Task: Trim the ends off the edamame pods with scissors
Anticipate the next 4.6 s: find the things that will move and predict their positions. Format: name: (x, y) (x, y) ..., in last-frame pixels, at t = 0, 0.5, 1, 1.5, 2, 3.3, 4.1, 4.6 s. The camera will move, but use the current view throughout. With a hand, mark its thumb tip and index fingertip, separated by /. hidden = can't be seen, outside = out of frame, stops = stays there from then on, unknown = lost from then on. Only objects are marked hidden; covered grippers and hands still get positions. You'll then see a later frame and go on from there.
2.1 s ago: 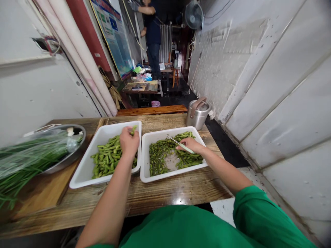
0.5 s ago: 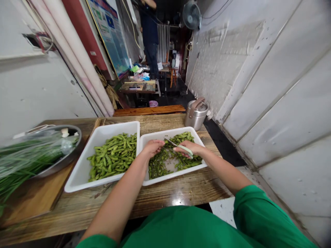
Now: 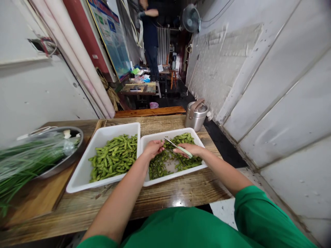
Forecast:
left hand: (166, 142)/(165, 144) (166, 144)/(166, 147) (168, 148)/(169, 151) (157, 140)/(159, 140) (164, 148)/(163, 148) (168, 143)/(166, 144) (168, 144)/(164, 145) (166, 141)/(164, 141)

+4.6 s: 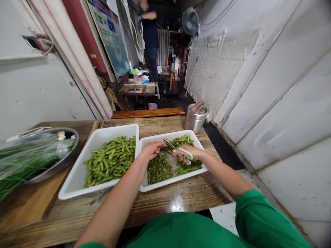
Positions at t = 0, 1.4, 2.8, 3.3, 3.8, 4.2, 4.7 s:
small handful of edamame pods: (162, 145) hidden (166, 151) (164, 147) (164, 145) (163, 144) (165, 147)
left hand: (165, 143)/(163, 144) (171, 153)/(173, 153) (170, 151)/(168, 150) (168, 148)/(167, 147) (167, 144)/(165, 143) (167, 143)/(166, 142) (169, 147)/(167, 148)
right hand: (173, 151)/(176, 157) (176, 148)/(182, 150) (173, 159)/(180, 161) (174, 157)/(181, 158) (173, 155)/(180, 156) (173, 153)/(180, 155) (173, 157)/(179, 156)

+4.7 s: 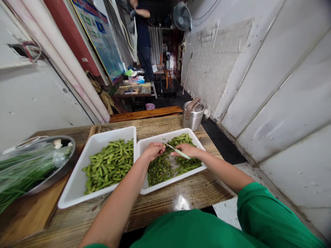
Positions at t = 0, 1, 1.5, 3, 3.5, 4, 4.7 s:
left hand: (168, 147)/(165, 148) (169, 163)/(169, 162) (167, 146)/(164, 145) (166, 143)/(165, 145) (160, 145)/(158, 145) (162, 143)/(161, 142) (167, 145)/(165, 149)

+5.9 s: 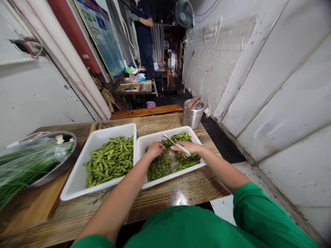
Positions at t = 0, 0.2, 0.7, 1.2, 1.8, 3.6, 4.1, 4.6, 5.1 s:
left hand: (166, 150)/(164, 150) (167, 156)/(164, 154) (169, 142)/(165, 145) (170, 143)/(167, 146) (166, 139)/(165, 140) (161, 154)/(159, 155) (163, 147)/(162, 145) (166, 148)/(165, 148) (163, 147)/(163, 145)
right hand: (172, 150)/(178, 151) (172, 149)/(179, 150) (175, 151)/(182, 154) (174, 155)/(182, 156) (174, 148)/(176, 155) (174, 156)/(181, 157) (174, 152)/(181, 157) (173, 154)/(177, 158) (174, 156)/(182, 157)

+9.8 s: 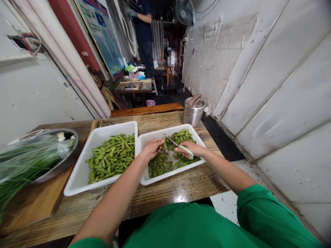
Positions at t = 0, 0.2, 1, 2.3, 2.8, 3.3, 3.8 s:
scissors with pale green handles: (180, 147) (180, 147) (179, 149) (182, 145) (190, 132) (190, 133) (188, 135)
left hand: (166, 141)/(164, 142) (163, 140)/(160, 140) (166, 144)/(165, 145) (142, 135)/(145, 135) (178, 149)/(181, 144) (191, 160)/(194, 149) (174, 157)/(181, 150)
right hand: (176, 151)/(182, 153) (175, 147)/(177, 154) (175, 152)/(179, 157) (177, 147)/(183, 150) (184, 133)/(187, 138) (184, 132)/(185, 135) (182, 136)/(184, 138)

